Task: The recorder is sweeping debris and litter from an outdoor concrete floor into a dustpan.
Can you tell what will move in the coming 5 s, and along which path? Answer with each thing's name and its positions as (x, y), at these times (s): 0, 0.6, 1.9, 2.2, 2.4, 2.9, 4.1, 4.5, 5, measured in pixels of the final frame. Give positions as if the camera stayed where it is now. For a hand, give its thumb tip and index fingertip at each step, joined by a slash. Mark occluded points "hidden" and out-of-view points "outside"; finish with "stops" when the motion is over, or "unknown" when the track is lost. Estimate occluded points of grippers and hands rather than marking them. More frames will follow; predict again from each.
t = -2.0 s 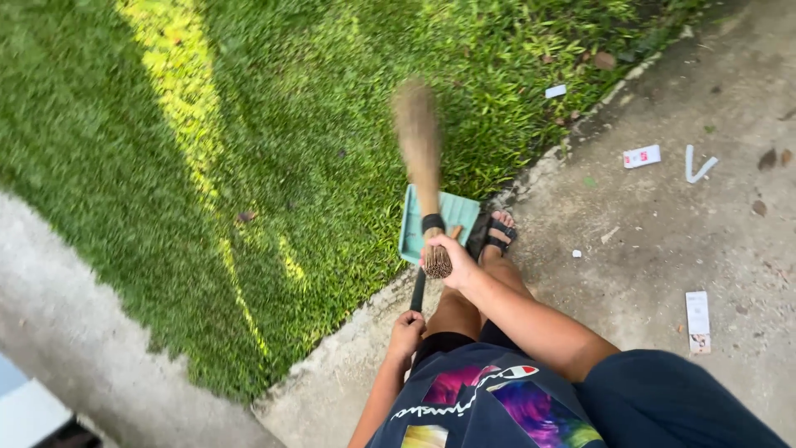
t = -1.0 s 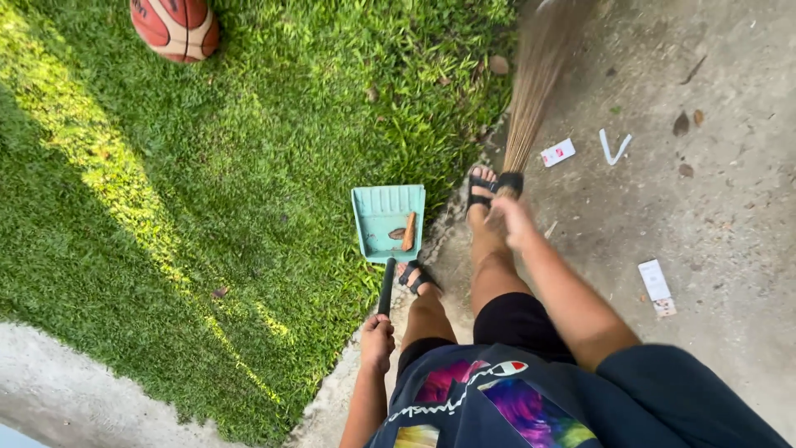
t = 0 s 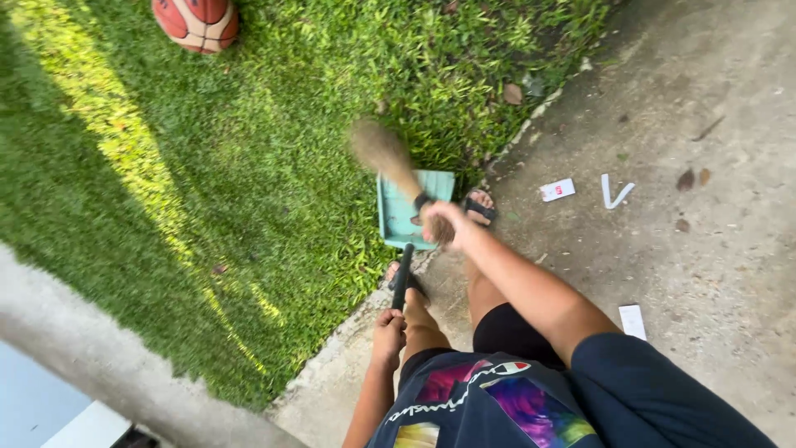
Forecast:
stick broom: (403, 180) (533, 171) (480, 43) outside (510, 3) outside outside (583, 214) (740, 74)
teal dustpan with black handle: (410, 217) (416, 189) (414, 87) (423, 61) (436, 33) outside outside outside outside
small white and red packet: (557, 189) (557, 189) (557, 189) (557, 189) (557, 189) (557, 189) (557, 189) (557, 189) outside
orange stick-shaped scrap: (426, 216) (436, 197) (429, 102) (439, 78) (451, 54) outside outside outside outside
brown dry leaf: (414, 216) (424, 197) (417, 99) (426, 71) (438, 46) outside outside outside outside
left hand: (401, 318)/(402, 316) (405, 289)/(405, 288) (364, 168)/(365, 164) (373, 148)/(372, 146) (380, 125)/(382, 121) (424, 60)/(424, 63) outside outside outside
right hand: (426, 212)/(425, 215) (549, 199)/(548, 205) (497, 86)/(492, 89) (511, 78)/(507, 77) (527, 59)/(506, 66) outside (712, 36)/(692, 34) (550, 154)/(543, 150) (668, 51)/(652, 40)

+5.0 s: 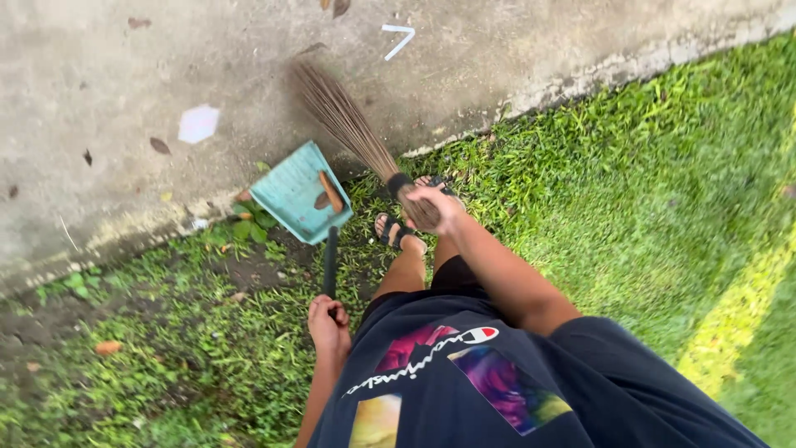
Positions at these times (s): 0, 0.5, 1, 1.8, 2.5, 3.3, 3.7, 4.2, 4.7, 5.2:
stick broom: (366, 146) (482, 112) outside outside outside outside outside outside outside outside
teal dustpan with black handle: (305, 197) (331, 175) (372, 62) outside outside outside outside outside outside outside
small white and red packet: (198, 123) (8, 157) stops
V-shaped white strip: (402, 39) (402, 39) (322, 33) hidden hidden (287, 73) stops
long white wrapper: outside outside outside outside outside outside outside outside (63, 78) (63, 78)
orange stick-shaped scrap: (331, 192) (358, 174) (400, 67) outside outside outside outside outside outside outside
brown dry leaf: (321, 200) (348, 181) (388, 72) outside outside outside outside outside outside outside
left hand: (332, 301)/(327, 301) (336, 278)/(335, 277) (369, 165)/(365, 163) (403, 38)/(400, 41) outside outside outside outside outside outside
right hand: (409, 196)/(405, 203) (460, 154)/(450, 163) (581, 60)/(570, 65) outside outside outside outside outside outside outside

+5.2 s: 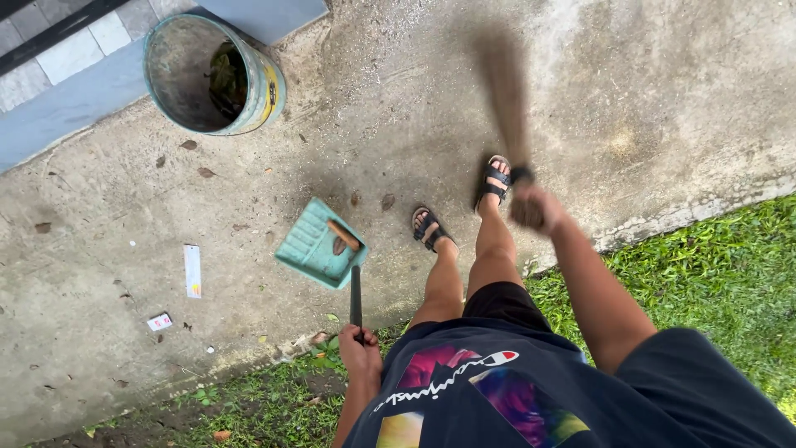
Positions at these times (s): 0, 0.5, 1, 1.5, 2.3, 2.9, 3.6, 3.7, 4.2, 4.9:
stick broom: (511, 127) (395, 181) outside outside outside outside outside (330, 71) (304, 65) (372, 50)
teal dustpan with black handle: (322, 246) (334, 219) (340, 121) (342, 80) (351, 20) (338, 80) (292, 165) (288, 175) (270, 210) (265, 212)
orange stick-shaped scrap: (343, 234) (359, 209) (366, 112) (368, 71) (378, 8) (362, 63) (313, 147) (307, 157) (286, 191) (279, 192)
brown dry leaf: (338, 245) (351, 219) (358, 122) (361, 81) (367, 19) (356, 75) (308, 158) (303, 169) (285, 203) (278, 204)
left hand: (356, 329)/(353, 328) (359, 309)/(357, 308) (365, 224)/(362, 220) (376, 165)/(373, 164) (375, 123)/(373, 124) (387, 174)/(387, 174) (352, 251)/(348, 248) (347, 261)/(344, 259) (336, 279)/(334, 277) (335, 285)/(331, 285)
right hand: (520, 192)/(514, 191) (437, 212)/(435, 219) outside (520, 7)/(514, 33) outside/(504, 3) outside (388, 53)/(389, 56) (354, 123)/(361, 126) (347, 119)/(360, 109) (411, 110)/(419, 109)

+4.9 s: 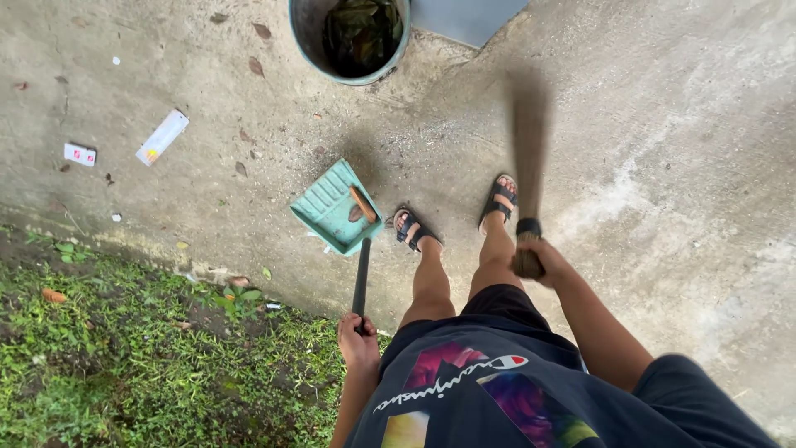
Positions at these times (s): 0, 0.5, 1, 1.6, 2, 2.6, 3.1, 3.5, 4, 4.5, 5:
stick broom: (529, 174) (388, 213) (421, 156) (433, 128) (449, 183) (245, 169) (434, 163) (310, 109) (430, 197) (397, 225) (349, 246)
teal dustpan with black handle: (338, 210) (304, 238) (317, 224) (309, 223) (301, 228) (280, 245) (301, 270) (400, 270) (483, 243) (486, 245) (452, 241)
orange stick-shaped scrap: (363, 204) (328, 230) (343, 217) (334, 216) (323, 219) (299, 228) (303, 244) (395, 247) (474, 222) (481, 224) (450, 223)
brown dry leaf: (354, 213) (322, 239) (335, 225) (327, 224) (317, 229) (296, 238) (310, 254) (403, 254) (483, 228) (488, 233) (457, 232)
left hand: (357, 319)/(354, 317) (339, 327)/(335, 327) (344, 328)/(340, 329) (342, 327)/(338, 328) (337, 324)/(333, 324) (344, 321)/(341, 324) (417, 279)/(417, 282) (501, 260)/(502, 261) (575, 237)/(575, 237) (600, 230)/(597, 234) (558, 217)/(555, 220)
right hand: (522, 244)/(522, 241) (429, 256)/(426, 264) (429, 204)/(435, 204) (433, 189)/(457, 176) (474, 253)/(478, 245) (311, 202)/(315, 206) (454, 151)/(465, 153) (333, 81)/(339, 83) (444, 163)/(456, 165) (455, 210)/(463, 206) (362, 220)/(371, 219)

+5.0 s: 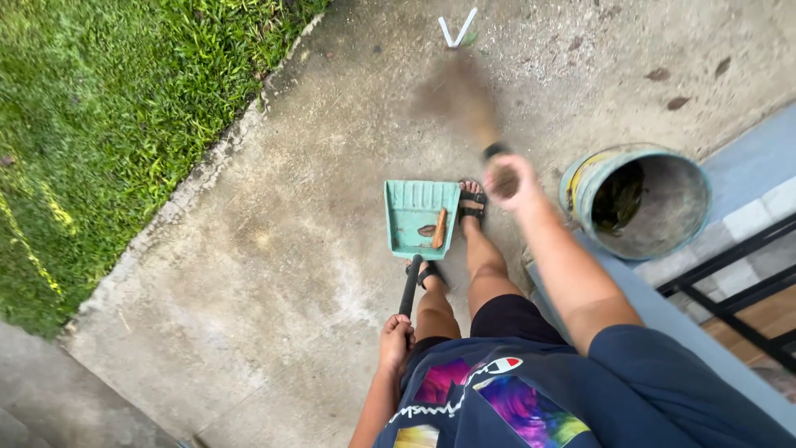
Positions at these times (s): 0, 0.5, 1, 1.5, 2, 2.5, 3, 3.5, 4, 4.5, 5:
stick broom: (479, 124) (426, 179) (528, 80) (464, 93) outside outside outside outside outside outside outside
teal dustpan with black handle: (420, 221) (463, 174) (512, 166) (476, 155) (412, 63) (341, 12) outside outside outside outside outside
V-shaped white strip: (455, 32) (455, 32) (455, 32) (455, 32) (455, 32) outside outside stops
orange stick-shaped scrap: (439, 229) (479, 188) (532, 186) (491, 174) (429, 101) (362, 21) outside outside outside outside outside
brown dry leaf: (427, 230) (465, 190) (519, 180) (461, 126) (404, 74) (349, 23) outside outside outside outside outside
left hand: (409, 324)/(407, 322) (448, 284)/(449, 284) (476, 266)/(479, 273) (460, 251)/(462, 254) (380, 180)/(381, 179) (300, 133)/(301, 129) (275, 40)/(271, 34) outside outside outside outside
right hand: (498, 158)/(491, 165) (454, 206)/(447, 216) (547, 109)/(532, 120) (486, 124)/(483, 133) (435, 35)/(430, 43) outside outside outside outside outside outside

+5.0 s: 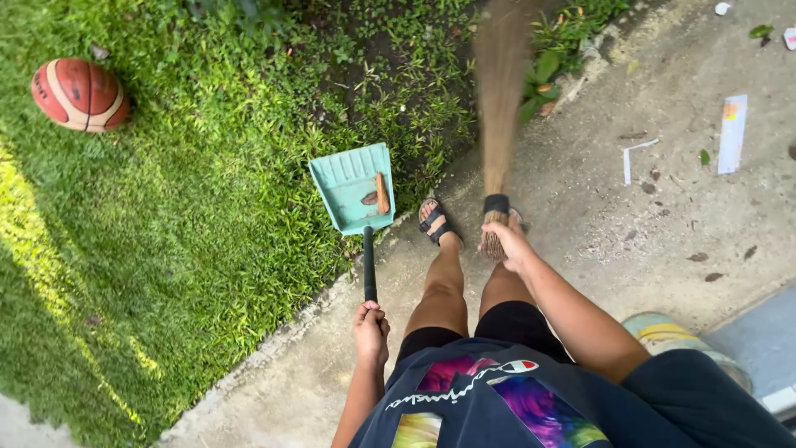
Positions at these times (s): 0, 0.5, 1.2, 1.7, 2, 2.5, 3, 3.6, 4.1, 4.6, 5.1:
stick broom: (500, 131) (547, 102) (554, 36) outside (497, 24) outside outside outside outside outside outside
teal dustpan with black handle: (354, 192) (375, 182) (408, 133) (448, 83) (460, 76) (510, 12) outside outside outside outside outside
orange stick-shaped scrap: (382, 194) (401, 186) (436, 136) (476, 86) (489, 79) (521, 30) outside outside outside outside outside
brown dry leaf: (369, 198) (388, 189) (424, 139) (463, 89) (477, 80) (524, 19) outside outside outside outside outside
left hand: (377, 309)/(375, 307) (382, 298)/(377, 294) (421, 254)/(417, 248) (461, 212)/(457, 205) (475, 195)/(470, 188) (509, 152)/(509, 146) (477, 100)/(480, 94) (418, 100)/(420, 96) (400, 91)/(401, 88) (392, 82)/(392, 79) (388, 75)/(389, 66)
right hand: (487, 225)/(496, 216) (506, 175)/(513, 170) (503, 140)/(508, 135) (556, 40)/(549, 49) (518, 73)/(515, 77) (541, 31)/(533, 40) (478, 4)/(475, 12) outside outside/(397, 0) outside outside

